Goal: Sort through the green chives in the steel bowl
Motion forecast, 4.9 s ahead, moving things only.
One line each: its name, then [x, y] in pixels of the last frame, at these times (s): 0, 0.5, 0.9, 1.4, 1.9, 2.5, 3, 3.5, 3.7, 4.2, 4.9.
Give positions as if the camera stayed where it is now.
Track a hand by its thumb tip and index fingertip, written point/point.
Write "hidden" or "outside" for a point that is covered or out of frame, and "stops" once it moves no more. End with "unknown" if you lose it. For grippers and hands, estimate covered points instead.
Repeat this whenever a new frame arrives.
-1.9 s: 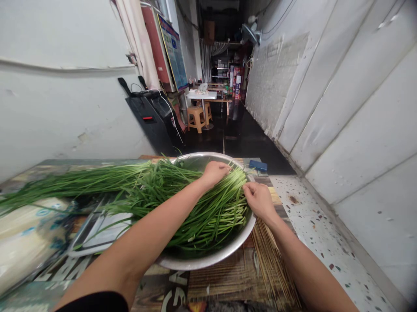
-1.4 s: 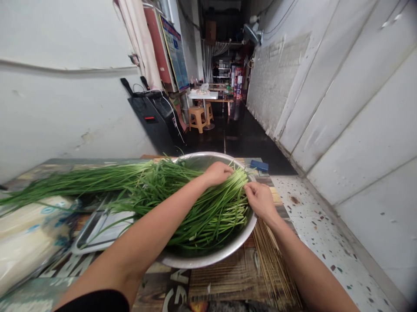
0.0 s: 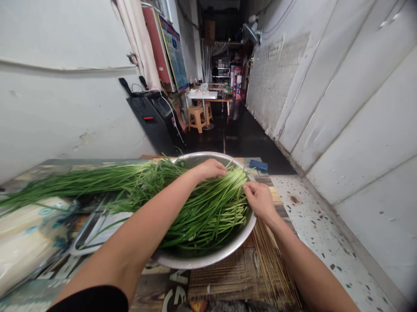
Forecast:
left hand: [226, 173]/[228, 173] [227, 167]/[228, 170] [229, 168]/[231, 167] [230, 169]/[232, 167] [229, 169]/[232, 168] [230, 172]/[232, 170] [226, 166]/[226, 167] [225, 174]/[228, 173] [230, 171]/[228, 173] [230, 165]/[232, 168] [232, 168]/[235, 168]

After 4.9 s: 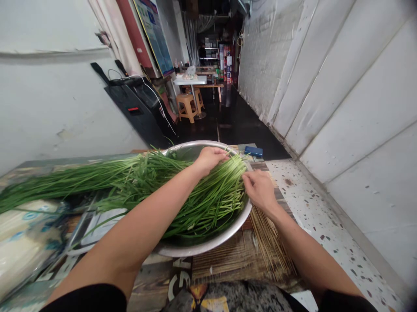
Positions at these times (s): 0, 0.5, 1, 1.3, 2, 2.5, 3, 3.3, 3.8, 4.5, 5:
left hand: [227, 155]/[229, 155] [228, 155]/[232, 155] [229, 155]/[232, 155] [230, 156]/[232, 155] [229, 157]/[231, 156] [229, 157]/[231, 156] [231, 157]/[232, 156] [230, 157]/[232, 157] [223, 154]/[227, 155] [219, 165]/[224, 163] [218, 154]/[221, 156]
right hand: [245, 175]/[243, 183] [245, 176]/[242, 183] [245, 175]/[243, 183] [246, 176]/[243, 183] [245, 175]/[243, 183] [246, 176]/[244, 184] [246, 176]/[244, 185] [246, 176]/[244, 183] [249, 179]/[245, 185] [252, 188]/[249, 192] [254, 191]/[250, 191]

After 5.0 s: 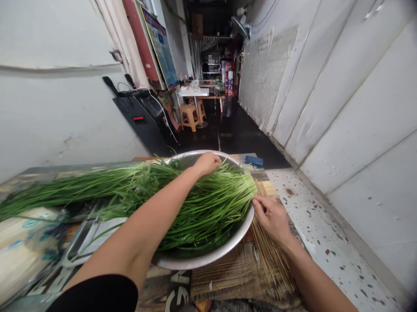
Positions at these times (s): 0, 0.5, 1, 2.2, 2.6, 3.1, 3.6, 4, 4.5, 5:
left hand: [219, 164]/[222, 166] [214, 171]/[216, 170] [214, 162]/[214, 161] [239, 174]/[239, 173] [239, 174]/[239, 174] [240, 173]/[239, 173] [240, 174]/[239, 174] [240, 174]/[241, 175] [241, 177]/[241, 175] [244, 181]/[245, 187]

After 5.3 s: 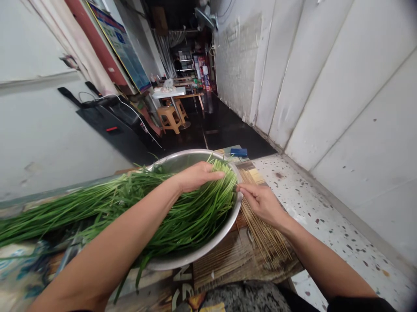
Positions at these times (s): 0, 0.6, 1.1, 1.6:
left hand: [226, 177]/[227, 181] [223, 163]/[225, 164] [218, 171]/[219, 168] [226, 166]/[222, 167]
right hand: [241, 191]/[235, 197] [241, 190]/[237, 197] [249, 208]/[243, 210] [249, 204]/[243, 205]

